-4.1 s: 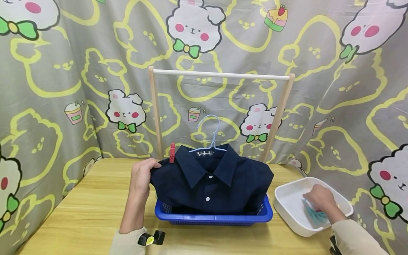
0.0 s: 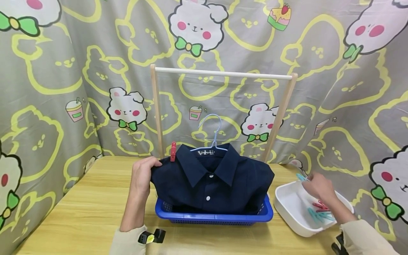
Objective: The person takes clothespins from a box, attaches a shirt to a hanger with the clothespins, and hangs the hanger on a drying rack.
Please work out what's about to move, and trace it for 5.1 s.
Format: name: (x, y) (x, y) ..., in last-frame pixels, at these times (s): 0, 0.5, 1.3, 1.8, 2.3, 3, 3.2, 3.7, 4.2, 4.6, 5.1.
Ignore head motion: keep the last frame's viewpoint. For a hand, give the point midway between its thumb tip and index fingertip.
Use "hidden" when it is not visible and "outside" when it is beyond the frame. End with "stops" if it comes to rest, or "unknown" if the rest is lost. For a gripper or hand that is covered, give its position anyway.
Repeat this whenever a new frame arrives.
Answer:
teal clothespin: (302, 178) (293, 165) (275, 149) (267, 145) (256, 147) (248, 151) (248, 152) (247, 152) stops
right hand: (311, 182) (299, 167) (282, 150) (273, 144) (263, 146) (255, 148) (254, 148) (252, 149) (250, 150) (248, 151) (247, 148)

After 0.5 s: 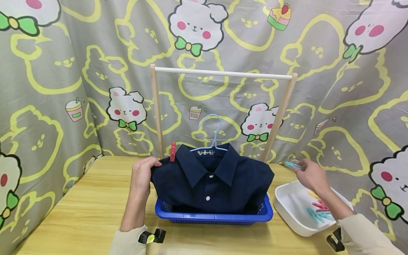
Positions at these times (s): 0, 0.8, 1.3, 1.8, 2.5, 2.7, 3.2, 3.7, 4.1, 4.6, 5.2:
teal clothespin: (293, 165) (275, 149) (267, 145) (256, 147) (248, 151) stops
right hand: (299, 167) (282, 150) (273, 144) (262, 146) (255, 148) (254, 148) (252, 149) (250, 150) (248, 151) (247, 148) (251, 150)

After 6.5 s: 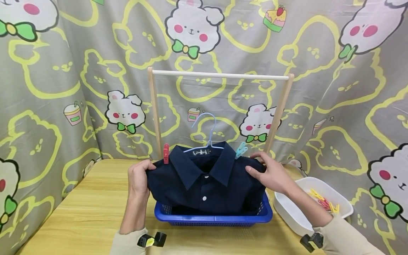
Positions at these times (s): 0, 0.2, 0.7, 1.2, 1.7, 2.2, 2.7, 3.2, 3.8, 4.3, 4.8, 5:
teal clothespin: (241, 150) (241, 150) (242, 150) (242, 150) (245, 149) (246, 151) (246, 152) (245, 154) (248, 152) (250, 152) stops
red clothespin: (166, 154) (166, 153) (166, 153) (166, 153) (169, 151) (173, 150) (173, 150) (169, 152) (172, 151) (174, 150) (175, 147) (178, 147)
left hand: (153, 168) (153, 169) (153, 169) (153, 167) (157, 166) (161, 167) (160, 165) (159, 162) (158, 164) (160, 163) (161, 160) (163, 156)
right hand: (250, 163) (249, 163) (249, 166) (247, 164) (250, 164) (253, 167) (252, 167) (249, 167) (255, 169) (257, 169) stops

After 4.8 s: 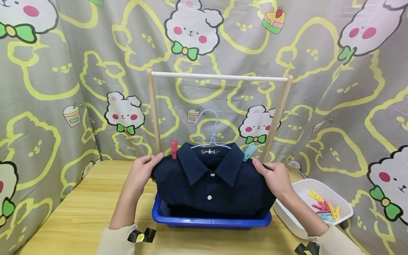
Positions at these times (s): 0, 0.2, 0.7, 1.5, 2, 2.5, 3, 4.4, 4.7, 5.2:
navy button-up shirt: (212, 185) (213, 184) (215, 183) (214, 183) (214, 183) (214, 183) (215, 180) (234, 155) (243, 150) (252, 152)
light blue wire hanger: (213, 137) (214, 137) (217, 136) (215, 136) (215, 136) (215, 136) (215, 131) (245, 85) (258, 75) (272, 80)
teal clothespin: (249, 152) (250, 152) (254, 151) (252, 152) (252, 151) (252, 151) (254, 146) (287, 104) (301, 100) (314, 103)
red clothespin: (174, 149) (177, 148) (182, 145) (180, 146) (180, 146) (181, 146) (181, 140) (207, 93) (218, 85) (233, 86)
left hand: (160, 161) (162, 158) (157, 140) (155, 112) (157, 115) stops
right hand: (257, 170) (258, 169) (261, 169) (260, 169) (260, 169) (260, 168) (262, 164) (293, 126) (307, 121) (319, 123)

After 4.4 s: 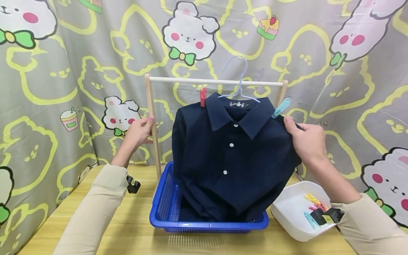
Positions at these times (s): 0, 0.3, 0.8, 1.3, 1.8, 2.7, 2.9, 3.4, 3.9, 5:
navy button-up shirt: (231, 157) (239, 153) (249, 155) (254, 158) (256, 161) (256, 167) (255, 166) (255, 166) (253, 165) (252, 165)
light blue wire hanger: (240, 89) (253, 79) (266, 84) (275, 89) (278, 95) (276, 106) stops
teal clothespin: (281, 108) (294, 103) (307, 106) (313, 112) (315, 117) (312, 129) (312, 129) (311, 130) (309, 130) (308, 131)
red clothespin: (203, 97) (214, 89) (229, 90) (239, 94) (243, 99) (243, 111) (244, 110) (243, 111) stops
right hand: (287, 128) (301, 124) (312, 126) (317, 132) (320, 137) (319, 148) (317, 150) (317, 151) (316, 148) (318, 143)

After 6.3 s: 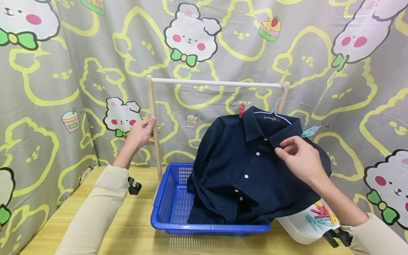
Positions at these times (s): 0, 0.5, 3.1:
light blue wire hanger: (276, 106) (276, 106) (268, 108)
right hand: (282, 147) (235, 155) (220, 211)

